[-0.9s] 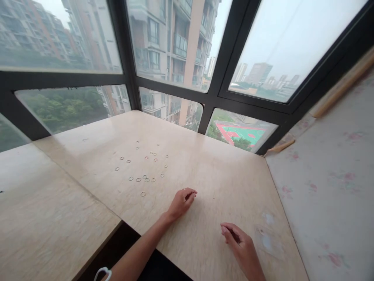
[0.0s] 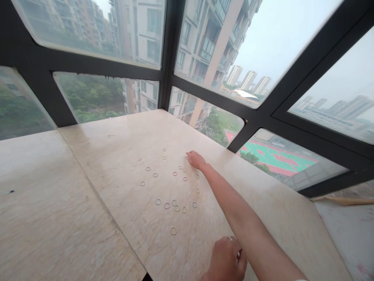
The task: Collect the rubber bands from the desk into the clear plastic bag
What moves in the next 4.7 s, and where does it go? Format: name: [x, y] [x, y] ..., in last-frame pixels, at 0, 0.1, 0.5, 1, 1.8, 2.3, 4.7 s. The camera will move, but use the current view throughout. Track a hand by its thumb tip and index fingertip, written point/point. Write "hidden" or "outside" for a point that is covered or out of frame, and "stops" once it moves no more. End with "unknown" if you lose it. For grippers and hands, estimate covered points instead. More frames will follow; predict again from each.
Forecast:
pale yellow rubber band: [186, 157] [186, 158] [196, 169] [237, 198] outside hidden hidden
dark rubber band: [143, 184] [143, 184] [143, 184] [143, 184] [143, 184] [143, 184] [149, 197]
left hand: [243, 254]/[243, 261] [243, 255]/[243, 261] [241, 251]/[245, 257] [241, 241]/[244, 241] [247, 242]/[240, 234] [246, 242]/[241, 236] [149, 196]/[147, 196]
right hand: [189, 158]/[187, 156] [188, 159]/[187, 160] [197, 168]/[196, 168] [240, 198]/[237, 196] outside outside outside

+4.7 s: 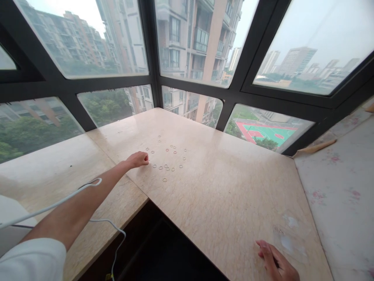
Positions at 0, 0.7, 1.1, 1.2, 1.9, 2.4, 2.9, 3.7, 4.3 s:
dark rubber band: [147, 163] [243, 188] [293, 229] [293, 230] hidden hidden hidden hidden hidden
left hand: [147, 162]/[146, 163] [239, 187]/[241, 188] [289, 225]/[293, 229] [290, 227]/[293, 231] [221, 196]/[226, 197] [208, 191]/[213, 191] [207, 191]/[209, 194] [208, 190]/[207, 195] [206, 191]/[206, 194]
right hand: [261, 246]/[257, 246] [269, 244]/[259, 245] [274, 243]/[266, 253] [274, 244]/[267, 253] [268, 244]/[259, 247] [240, 222]/[236, 225] [190, 164]/[189, 165] [184, 168]/[183, 168] [183, 169]/[183, 169]

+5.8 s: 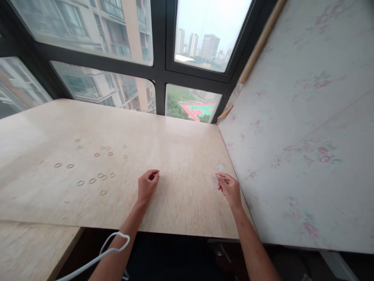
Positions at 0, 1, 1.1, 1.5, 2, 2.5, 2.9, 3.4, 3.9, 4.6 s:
green rubber band: [100, 175] [100, 175] [100, 175] [100, 176] [100, 176] [105, 174] [157, 159] [224, 172] hidden hidden
left hand: [158, 174]/[159, 172] [157, 176]/[160, 175] [153, 176]/[156, 175] [101, 174]/[105, 170] [97, 177]/[102, 177] [102, 174]/[106, 171] [157, 160]/[158, 158] [224, 172]/[225, 173] [217, 168]/[219, 168] [156, 179]/[160, 178]
right hand: [217, 175]/[215, 175] [217, 194]/[213, 197] [220, 193]/[215, 198] [225, 193]/[216, 197] [223, 193]/[215, 196] [222, 193]/[215, 196] [221, 192]/[214, 197] [222, 191]/[214, 195] [223, 190]/[214, 195] [174, 170]/[170, 178]

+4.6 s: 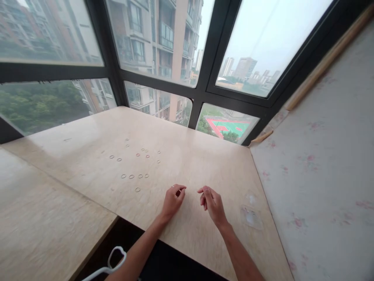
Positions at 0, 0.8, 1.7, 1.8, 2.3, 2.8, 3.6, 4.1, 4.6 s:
tan rubber band: [159, 151] [159, 153] [183, 162] [190, 167] [260, 207] [259, 213] hidden hidden hidden
yellow-green rubber band: [140, 176] [140, 176] [140, 176] [140, 176] [140, 176] [140, 176] [140, 176] [140, 177] [153, 177]
left hand: [183, 190]/[187, 190] [183, 191]/[188, 191] [183, 188]/[186, 187] [183, 187]/[186, 187] [185, 187]/[186, 185] [185, 187]/[186, 186] [172, 183]/[174, 183] [140, 178]/[142, 178] [153, 178]/[152, 179]
right hand: [205, 187]/[198, 193] [161, 154]/[158, 154] [183, 162]/[183, 163] [190, 166]/[190, 167] [260, 203]/[260, 204] [262, 214]/[258, 212] [231, 227]/[228, 226] stops

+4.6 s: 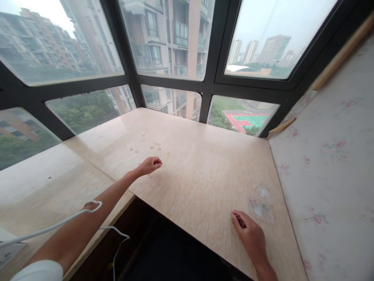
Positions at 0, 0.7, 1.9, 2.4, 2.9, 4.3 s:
yellow-green rubber band: [162, 165] [262, 195] hidden hidden hidden hidden
green rubber band: [140, 164] [140, 164] [140, 164] [140, 164] [142, 165] [263, 203]
left hand: [162, 165]/[161, 167] [260, 195]/[261, 197] [184, 185]/[189, 185] unknown
right hand: [233, 215]/[231, 214] [236, 216]/[231, 213] [196, 185]/[195, 186] [140, 163]/[140, 163] [142, 165]/[142, 166] [264, 200]/[267, 206]

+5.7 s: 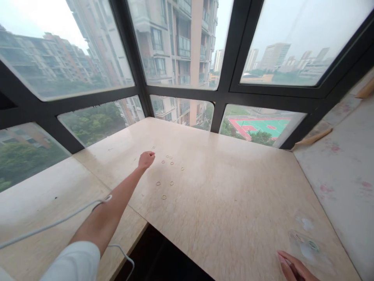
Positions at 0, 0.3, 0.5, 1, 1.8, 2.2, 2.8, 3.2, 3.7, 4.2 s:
light green rubber band: hidden [153, 155] [153, 155] [160, 161] [277, 208] [318, 239] hidden hidden hidden hidden
left hand: [152, 157]/[154, 155] [151, 157]/[153, 155] [154, 156]/[154, 158] [159, 162]/[158, 162] [281, 209]/[276, 211] [316, 234]/[319, 236] [233, 197]/[236, 193] [198, 201]/[207, 196] [193, 203]/[204, 190] [194, 202]/[203, 190]

